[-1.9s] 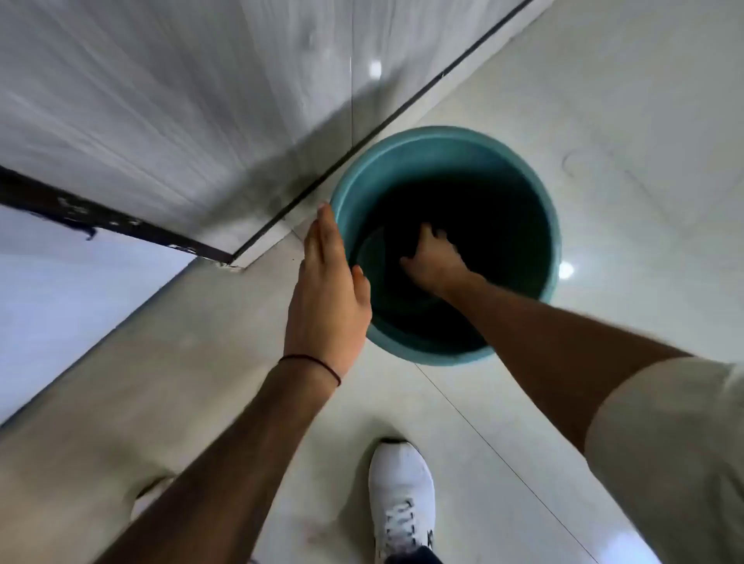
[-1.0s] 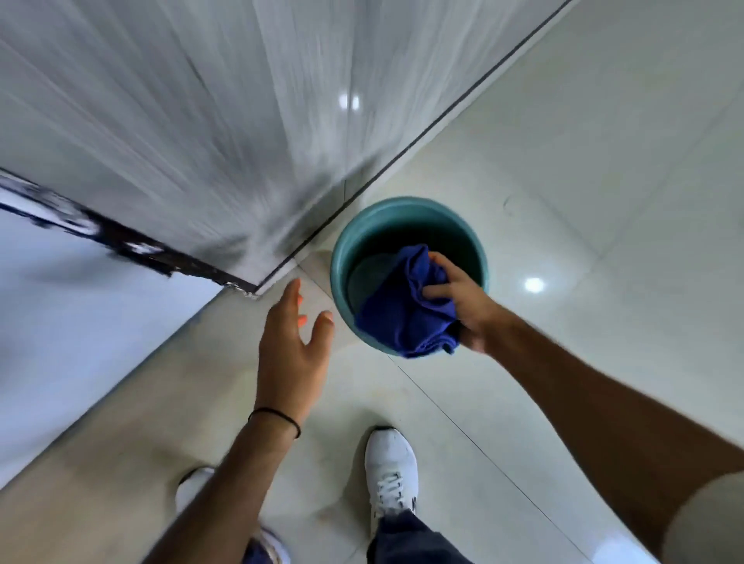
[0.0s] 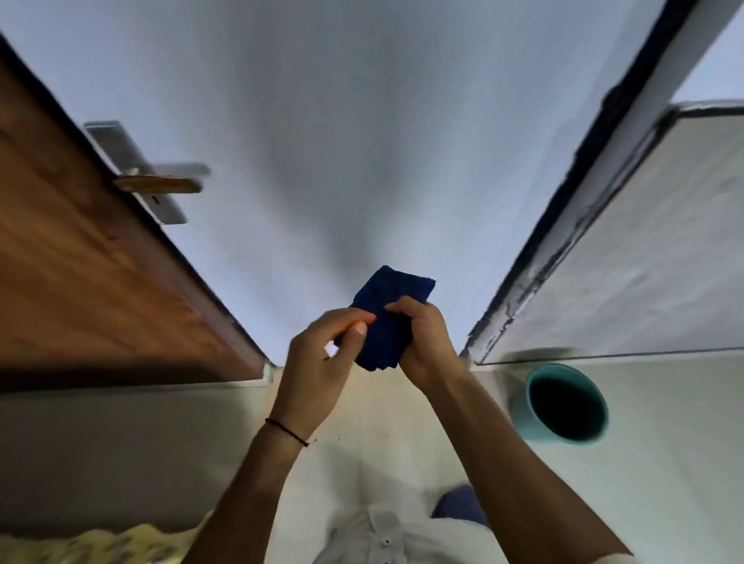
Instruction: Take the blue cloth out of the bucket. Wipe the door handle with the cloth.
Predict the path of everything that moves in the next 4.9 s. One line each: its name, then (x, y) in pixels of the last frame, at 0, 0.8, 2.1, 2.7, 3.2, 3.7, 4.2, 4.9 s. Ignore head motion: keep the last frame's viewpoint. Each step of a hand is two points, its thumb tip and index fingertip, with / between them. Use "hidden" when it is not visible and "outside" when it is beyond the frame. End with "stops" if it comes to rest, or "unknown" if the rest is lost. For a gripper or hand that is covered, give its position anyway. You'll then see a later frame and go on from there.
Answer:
blue cloth: (385, 312) (237, 250) (152, 176) (147, 187) (141, 190) (137, 191) (134, 190) (144, 187)
left hand: (358, 324)/(373, 317) (231, 268)/(232, 254) (74, 177)/outside (60, 179)/outside (62, 182)/outside (60, 181)/outside (63, 181)/outside (65, 185)/outside
right hand: (388, 311)/(377, 305) (230, 222)/(244, 222) (190, 190)/(149, 154) (187, 206)/(142, 169) (177, 207)/(131, 169) (172, 206)/(122, 171) (170, 205)/(121, 171) (179, 198)/(130, 166)

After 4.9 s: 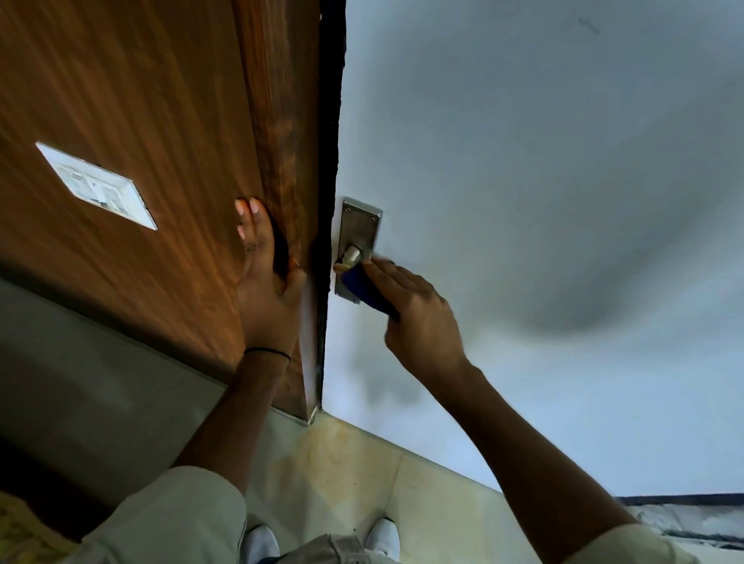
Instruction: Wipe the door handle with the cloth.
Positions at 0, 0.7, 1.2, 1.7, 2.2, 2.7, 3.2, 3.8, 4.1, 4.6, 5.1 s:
blue cloth: (371, 290) (440, 318) (383, 326) (359, 314) (355, 307) (358, 311) (368, 346) (312, 350) (320, 358) (331, 279) (387, 294)
left hand: (294, 255)/(250, 206) (295, 255)/(254, 206) (294, 257)/(250, 208) (293, 255)/(251, 209) (295, 261)/(248, 211) (295, 261)/(248, 211) (295, 261)/(251, 212) (303, 350)/(328, 344) (313, 347)/(313, 332) (344, 284)/(351, 289) (398, 313)/(383, 309)
right hand: (401, 315)/(370, 263) (449, 334)/(415, 279) (381, 337)/(382, 306) (361, 321)/(361, 285) (358, 318)/(354, 285) (363, 321)/(360, 290) (368, 360)/(362, 330) (316, 345)/(329, 327) (408, 314)/(418, 286) (420, 281)/(397, 276) (430, 280)/(407, 278)

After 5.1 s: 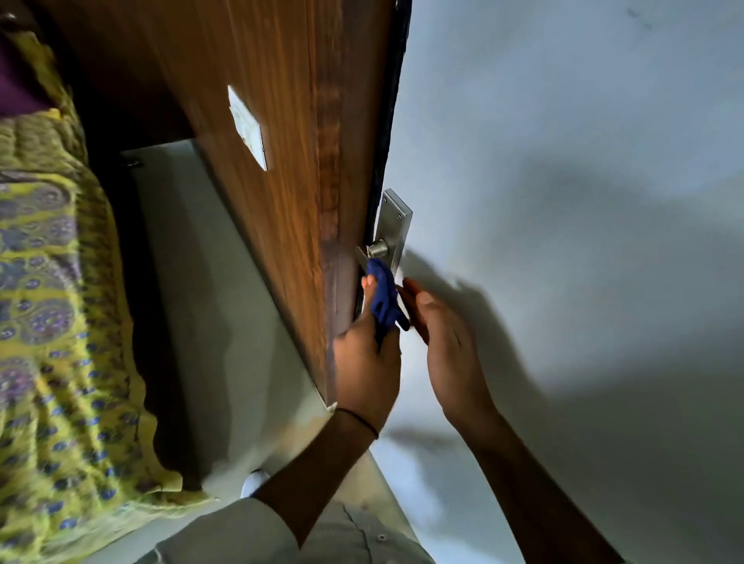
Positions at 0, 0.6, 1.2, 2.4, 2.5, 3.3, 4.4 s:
blue cloth: (384, 297) (384, 292) (365, 308) (380, 261) (379, 263) (380, 277) (370, 248)
left hand: (381, 319)/(375, 310) (385, 308)/(376, 292) (354, 295)/(356, 284) (369, 229)/(363, 232) (370, 234)/(368, 238) (354, 253)/(338, 249) (376, 252)/(370, 242)
right hand: (416, 298)/(395, 283) (419, 297)/(391, 299) (430, 288)/(397, 288) (427, 310)/(405, 292) (425, 311)/(404, 294) (428, 317)/(405, 306) (433, 315)/(407, 312)

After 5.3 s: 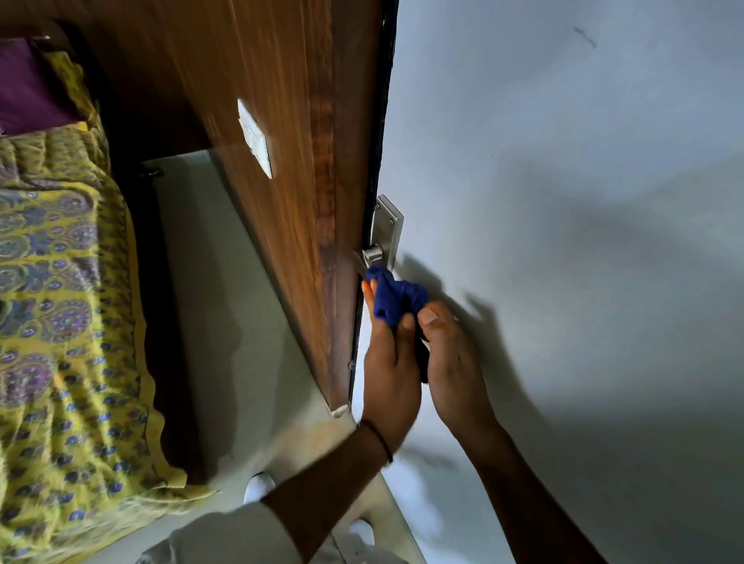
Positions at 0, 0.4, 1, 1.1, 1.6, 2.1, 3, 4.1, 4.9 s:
blue cloth: (398, 301) (373, 274) (364, 273) (379, 312) (348, 341) (401, 355) (365, 267) (394, 308) (328, 299)
left hand: (412, 317)/(397, 307) (381, 285)/(379, 280) (378, 281)/(382, 299) (388, 316)/(387, 343) (338, 319)/(376, 314) (326, 280)/(349, 284) (356, 250)/(359, 247) (359, 253)/(363, 251) (357, 254)/(361, 255)
right hand: (420, 315)/(401, 323) (418, 315)/(394, 316) (418, 311)/(393, 309) (419, 310)/(396, 312) (367, 348)/(382, 304) (414, 353)/(427, 320) (369, 284)/(374, 258) (400, 324)/(396, 298) (334, 294)/(351, 275)

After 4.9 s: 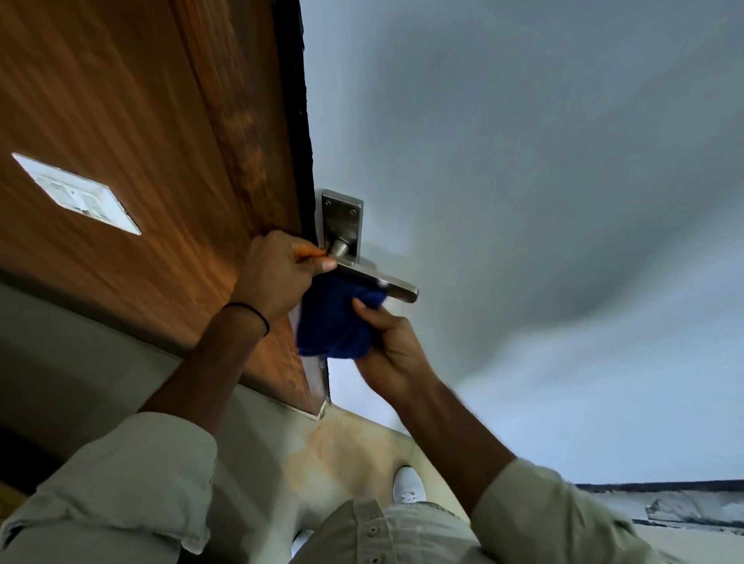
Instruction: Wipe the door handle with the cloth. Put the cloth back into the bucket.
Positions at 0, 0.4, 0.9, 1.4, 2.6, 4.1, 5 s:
blue cloth: (337, 316) (419, 337) (362, 262) (357, 262) (358, 275) (419, 358) (415, 437)
left hand: (332, 259)/(331, 258) (329, 264)/(327, 249) (303, 285)/(316, 249) (306, 275)/(326, 255) (298, 272)/(326, 257) (300, 271)/(323, 253) (402, 412)/(401, 419)
right hand: (347, 308)/(338, 282) (427, 334)/(418, 306) (372, 282)/(330, 262) (373, 289)/(329, 274) (355, 306)/(349, 305) (419, 360)/(426, 331) (423, 424)/(428, 408)

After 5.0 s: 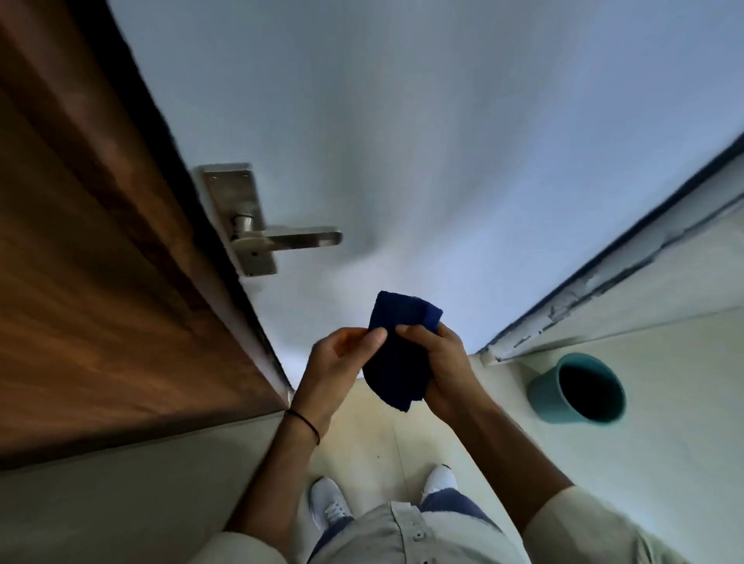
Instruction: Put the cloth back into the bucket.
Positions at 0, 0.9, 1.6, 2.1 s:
blue cloth: (399, 347) (729, 435) (711, 373) (640, 380)
left hand: (380, 332)/(381, 340) (709, 421)/(702, 391) (703, 377)/(679, 370) (638, 380)/(627, 364)
right hand: (399, 334)/(396, 321) outside (743, 369)/(736, 372) (656, 386)/(658, 385)

